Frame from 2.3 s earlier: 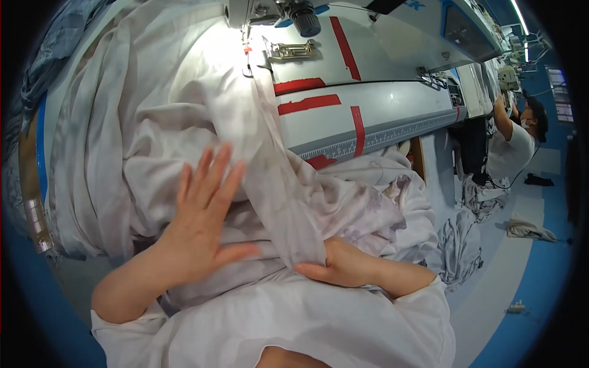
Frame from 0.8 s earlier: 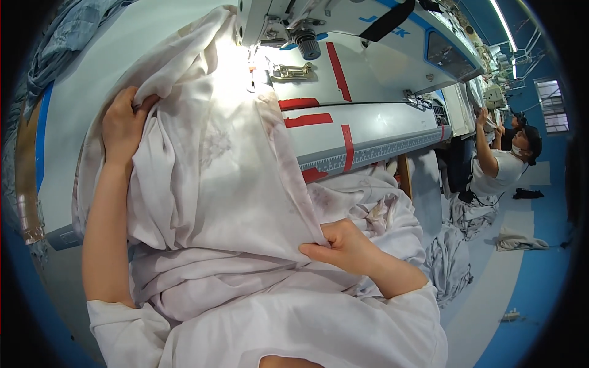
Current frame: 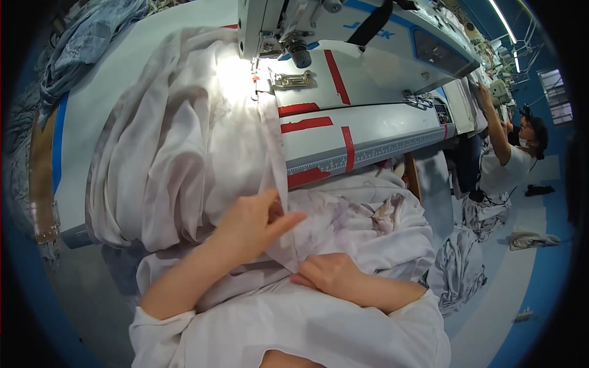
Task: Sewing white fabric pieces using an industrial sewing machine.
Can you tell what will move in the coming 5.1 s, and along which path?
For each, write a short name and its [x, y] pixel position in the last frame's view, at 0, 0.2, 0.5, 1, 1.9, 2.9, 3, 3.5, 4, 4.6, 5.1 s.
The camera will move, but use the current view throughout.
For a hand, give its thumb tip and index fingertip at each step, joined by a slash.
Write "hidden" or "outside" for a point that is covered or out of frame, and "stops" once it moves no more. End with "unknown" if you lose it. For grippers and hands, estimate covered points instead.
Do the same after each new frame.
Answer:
white fabric with pale pink print: [230, 179] [237, 189] [238, 196] [240, 183] [211, 166] [238, 209] stops
dark-handled thread snips: [418, 100] [418, 100] [418, 100] [418, 100] [418, 100] [418, 100] [418, 100] [340, 174] [253, 180] [280, 230] [261, 303]
left hand: [292, 215]/[275, 205] [295, 245]/[287, 238] [309, 280]/[300, 276] [154, 132]/[146, 133] [137, 59]/[128, 48] [227, 168]/[237, 175] [223, 181]/[232, 188] [211, 184]/[220, 189] [215, 196]/[223, 198] [264, 322]/[267, 323] outside
right hand: [294, 282]/[307, 272] [302, 284]/[306, 271] [292, 223]/[290, 225] [295, 243]/[294, 247] [286, 236]/[280, 233] [406, 129]/[411, 109] [425, 111]/[426, 96] [341, 160]/[327, 155] [257, 154]/[242, 191] [282, 203]/[269, 243] [248, 280]/[255, 306]

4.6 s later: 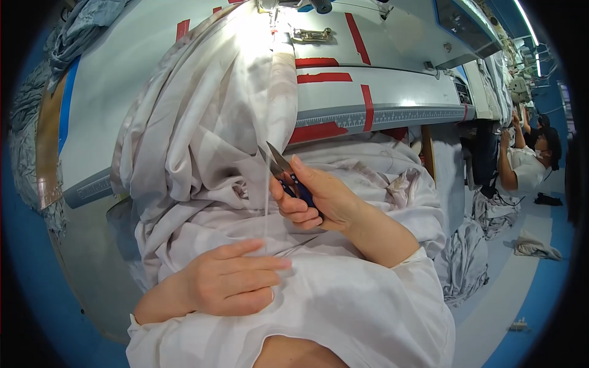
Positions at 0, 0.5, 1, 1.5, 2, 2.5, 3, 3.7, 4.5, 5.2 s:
white fabric with pale pink print: [235, 179] [235, 179] [235, 179] [235, 179] [268, 157] [242, 130] [218, 105] [197, 98] [187, 96] [263, 231]
dark-handled thread snips: [291, 180] [263, 262] [429, 88] [439, 89] stops
left hand: [264, 287]/[267, 287] [196, 343]/[196, 341] [116, 306]/[100, 295] [241, 160]/[228, 157] [245, 154]/[229, 118] [179, 58]/[164, 55] [177, 36]/[165, 34] [174, 16]/[161, 16] [168, 6]/[154, 8] [190, 208]/[218, 173]
right hand: [295, 152]/[277, 196] [251, 236]/[256, 268] [423, 86]/[424, 83] [372, 132]/[363, 128] [304, 185]/[304, 196] [303, 162]/[303, 177] [295, 119]/[312, 133] [291, 80]/[308, 93] [305, 76]/[312, 91] [216, 248]/[197, 190]

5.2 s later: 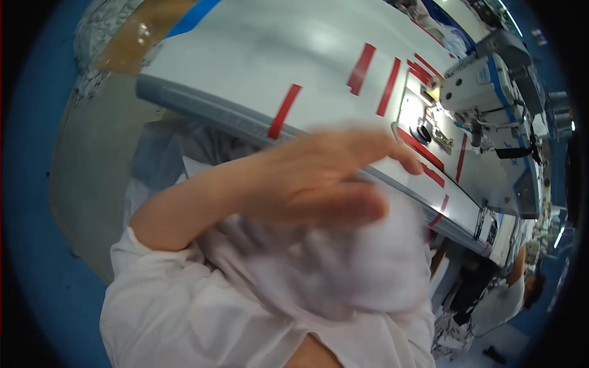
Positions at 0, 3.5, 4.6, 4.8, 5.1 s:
white fabric with pale pink print: [322, 253] [120, 154] [315, 180] [270, 185] [267, 183]
right hand: [280, 246]/[305, 191] [197, 51]/[178, 57] [397, 186]/[409, 180] [395, 189]/[407, 176] [384, 193]/[395, 184]

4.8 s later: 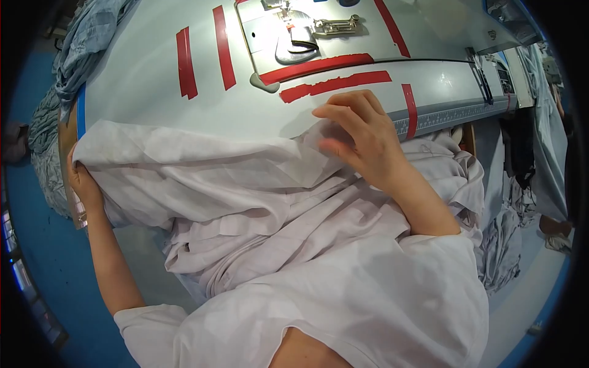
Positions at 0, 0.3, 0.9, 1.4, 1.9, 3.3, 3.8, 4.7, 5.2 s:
white fabric with pale pink print: [248, 193] [244, 194] [309, 250] [219, 296] [261, 271] [218, 161] [215, 198] [169, 253] [224, 171]
left hand: [76, 157]/[80, 143] [75, 155]/[78, 141] [212, 360]/[202, 338] [175, 315]/[176, 312] [206, 364]/[194, 358] [140, 184]/[123, 175] [67, 212]/[68, 203] [58, 283]/[56, 270] [63, 134]/[59, 128]
right hand: [328, 137]/[327, 115] [314, 153]/[314, 139] [551, 140]/[546, 136] [356, 274]/[342, 176] [527, 63]/[527, 47] [200, 63]/[200, 59] [142, 156]/[128, 122] [256, 133]/[198, 124] [286, 87]/[287, 79]

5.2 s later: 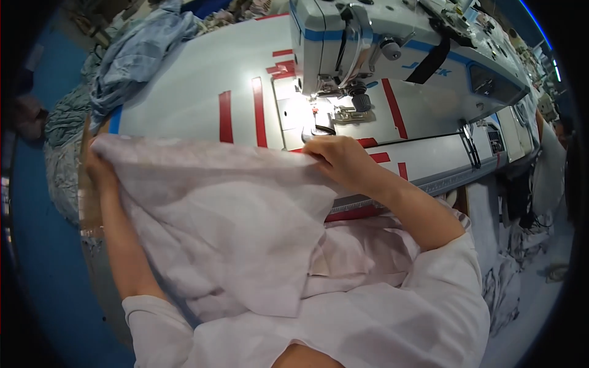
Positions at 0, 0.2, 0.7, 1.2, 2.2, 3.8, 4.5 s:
white fabric with pale pink print: [248, 221] [257, 207] [275, 205] [279, 209] [291, 204] [285, 202] [312, 222]
left hand: [102, 144]/[98, 136] [230, 138]/[230, 127] [286, 218]/[303, 150] [298, 192]/[306, 145] [313, 145]/[327, 127] [313, 138]/[313, 136] [289, 140]/[290, 132]
right hand: [309, 162]/[310, 156] [309, 156]/[310, 148] [321, 217]/[315, 193] [323, 228]/[312, 219] [348, 212]/[347, 204] [338, 120]/[344, 110] [346, 272]/[343, 272]

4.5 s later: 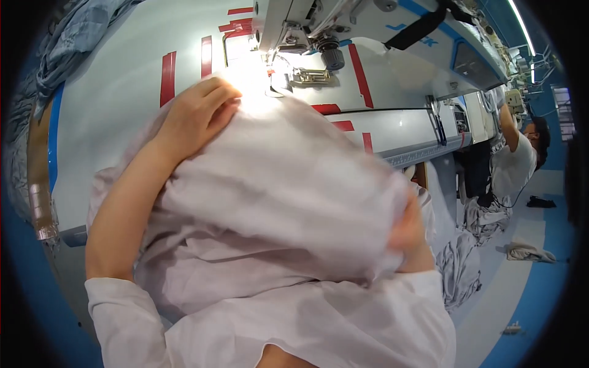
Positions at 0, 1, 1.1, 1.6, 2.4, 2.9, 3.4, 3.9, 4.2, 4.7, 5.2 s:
white fabric with pale pink print: [262, 202] [244, 214] [244, 211] [233, 182] [244, 214] [237, 226] [232, 224] [239, 228] [249, 227] [250, 216] [250, 216]
left hand: [230, 109]/[232, 99] [192, 180]/[164, 130] [187, 158]/[161, 109] [181, 99]/[162, 64] [141, 173]/[134, 158] [300, 265]/[286, 264] [296, 261]/[278, 264] [309, 290]/[294, 291] [249, 189]/[241, 163] [227, 142]/[229, 142] [219, 134]/[223, 136]
right hand: [310, 260]/[305, 259] [297, 229]/[289, 228] [295, 229]/[289, 228] [295, 204]/[292, 205] [347, 311]/[347, 302] [314, 315]/[317, 309] [291, 219]/[296, 212] [301, 242]/[290, 237] [296, 260]/[293, 260] [375, 181]/[382, 168] [430, 122]/[432, 117]

